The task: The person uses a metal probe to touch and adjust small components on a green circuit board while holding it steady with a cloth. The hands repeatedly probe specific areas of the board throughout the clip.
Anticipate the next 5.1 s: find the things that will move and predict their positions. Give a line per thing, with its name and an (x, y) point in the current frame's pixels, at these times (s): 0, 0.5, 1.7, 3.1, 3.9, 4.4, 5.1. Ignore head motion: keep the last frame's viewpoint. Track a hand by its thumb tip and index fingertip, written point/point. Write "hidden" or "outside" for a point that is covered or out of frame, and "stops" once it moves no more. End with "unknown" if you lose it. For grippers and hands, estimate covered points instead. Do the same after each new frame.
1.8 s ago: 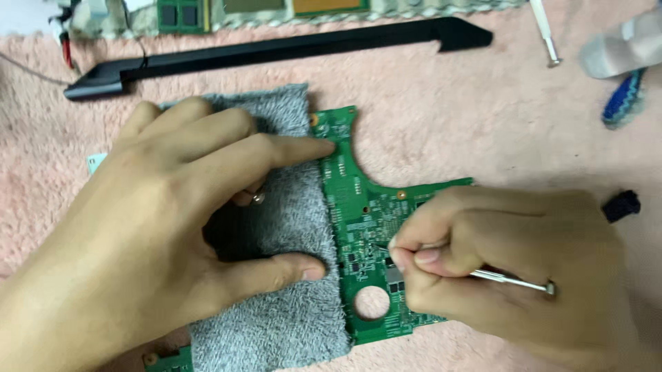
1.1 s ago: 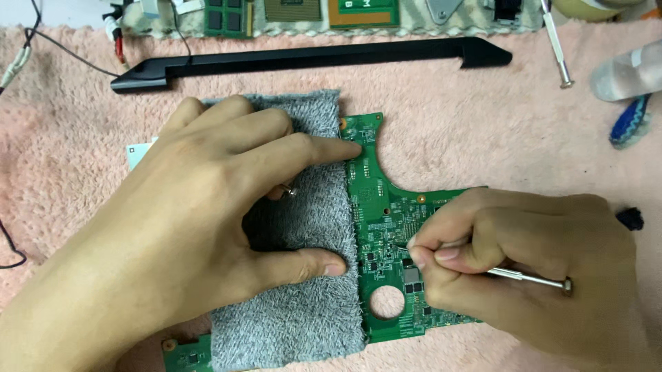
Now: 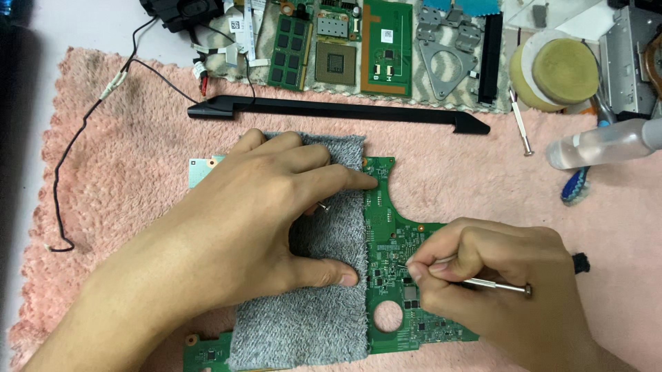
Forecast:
silver precision screwdriver: (474, 281) (465, 290) (468, 290) (465, 285) (499, 255) (539, 272) (466, 321)
right hand: (416, 277)/(460, 295) (429, 286)/(445, 306) (417, 283)/(436, 298) (424, 288)/(417, 280) (501, 291)/(477, 209) (498, 275)/(450, 283) (411, 308)/(429, 318)

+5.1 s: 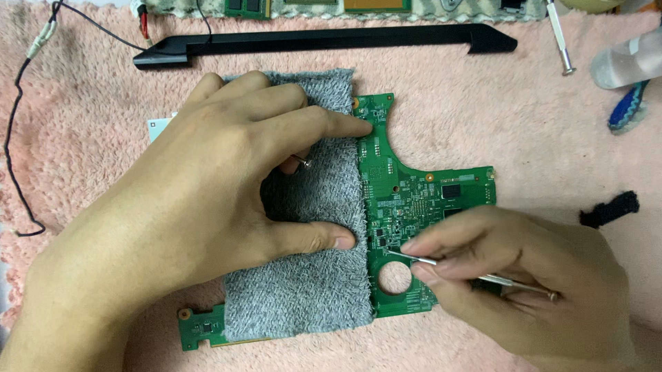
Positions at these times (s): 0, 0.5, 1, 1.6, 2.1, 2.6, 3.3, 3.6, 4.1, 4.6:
silver precision screwdriver: (484, 277) (488, 279) (489, 280) (489, 286) (486, 285) (485, 287) (484, 291) (489, 291) (482, 296) (476, 294)
left hand: (353, 252)/(366, 130) (356, 253)/(369, 132) (348, 255)/(365, 132) (359, 252)/(374, 134) (359, 254)/(373, 132) (344, 265)/(358, 135) (353, 263)/(371, 139) (354, 268)/(369, 142) (348, 264)/(358, 147) (340, 264)/(352, 143)
right hand: (419, 266)/(439, 276) (415, 266)/(456, 284) (417, 284)/(467, 296) (408, 273)/(460, 295) (411, 288)/(475, 294) (410, 275)/(472, 301) (409, 278)/(479, 309) (412, 273)/(479, 306) (401, 266)/(452, 305) (403, 265)/(447, 305)

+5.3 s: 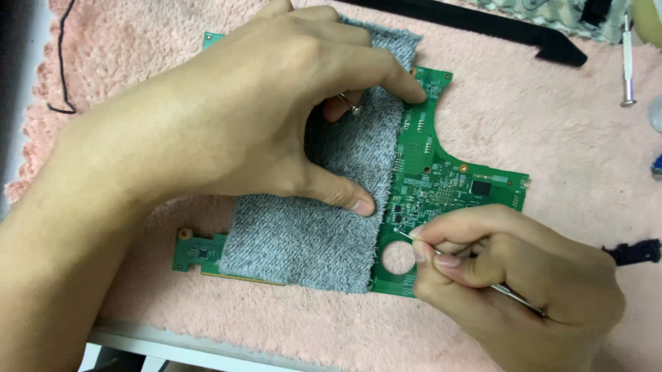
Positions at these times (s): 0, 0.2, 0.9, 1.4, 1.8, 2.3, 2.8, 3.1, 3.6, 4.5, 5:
silver precision screwdriver: (494, 286) (517, 290) (514, 281) (514, 276) (517, 276) (518, 275) (509, 236) (521, 212) (501, 261) stops
left hand: (372, 225)/(413, 103) (366, 226)/(415, 100) (374, 221)/(414, 96) (377, 222)/(415, 97) (377, 220)/(425, 105) (377, 226)/(420, 102) (367, 221)/(414, 94) (361, 217)/(412, 97) stops
right hand: (416, 244)/(452, 288) (427, 247)/(492, 301) (427, 238)/(478, 289) (430, 238)/(470, 286) (434, 247)/(503, 289) (429, 248)/(491, 289) (462, 231)/(531, 217) (480, 221)/(498, 212) (458, 234)/(464, 243) (460, 239)/(455, 239) (454, 237)/(449, 238)

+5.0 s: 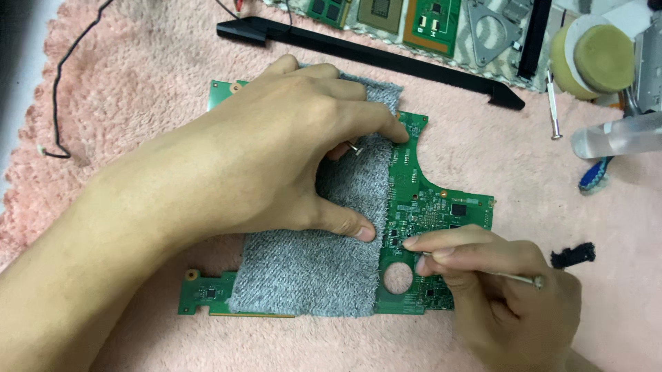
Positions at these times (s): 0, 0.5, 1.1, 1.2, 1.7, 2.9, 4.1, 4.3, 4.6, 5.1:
left hand: (361, 245)/(394, 138) (369, 245)/(402, 137) (368, 243)/(406, 143) (371, 245)/(407, 142) (376, 246)/(408, 141) (379, 245)/(415, 139) (381, 245)/(415, 141) stops
right hand: (443, 256)/(440, 257) (431, 268)/(472, 260) (425, 256)/(462, 270) (425, 258)/(465, 272) (427, 260)/(472, 273) (430, 253)/(479, 279) (443, 257)/(484, 277) (446, 259)/(483, 276) (442, 258)/(481, 275) (443, 255)/(486, 278)

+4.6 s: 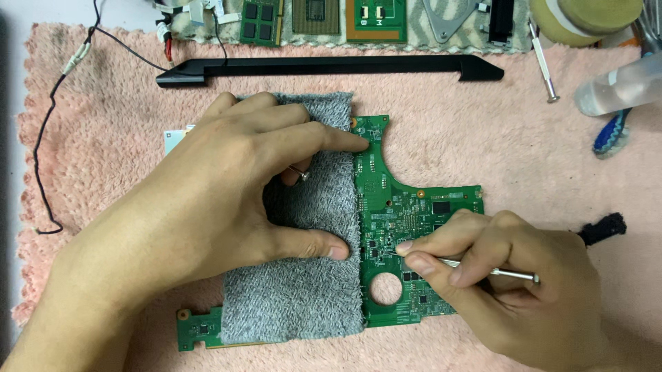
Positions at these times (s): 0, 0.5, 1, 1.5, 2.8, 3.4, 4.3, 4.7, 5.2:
silver precision screwdriver: (471, 267) (472, 266) (472, 269) (468, 270) (481, 270) hidden hidden hidden (447, 274)
left hand: (348, 262)/(362, 152) (348, 263)/(360, 151) (348, 264)/(363, 150) (346, 263)/(364, 152) (343, 262)/(360, 148) (358, 281)/(385, 148) (360, 279)/(383, 160) (355, 292)/(381, 168) (350, 285)/(377, 165)
right hand: (419, 266)/(458, 282) (421, 262)/(465, 284) (418, 266)/(462, 286) (413, 262)/(455, 287) (412, 264)/(452, 290) (424, 268)/(413, 271) (424, 274)/(419, 281) (417, 282)/(418, 292) (426, 291)/(426, 292)

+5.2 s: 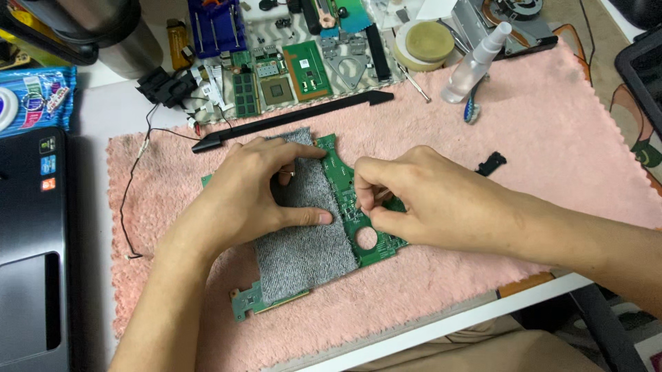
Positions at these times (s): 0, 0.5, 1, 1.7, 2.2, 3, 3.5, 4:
silver precision screwdriver: (381, 197) (376, 196) (395, 185) (402, 183) (407, 182) (398, 196) (404, 196) (398, 203)
right hand: (375, 213)/(372, 211) (369, 219)/(367, 213) (375, 210)/(375, 206) (381, 215)/(374, 211) (384, 206)/(389, 197) (375, 207)/(398, 194) (383, 205)/(413, 185) (378, 213)/(404, 196)

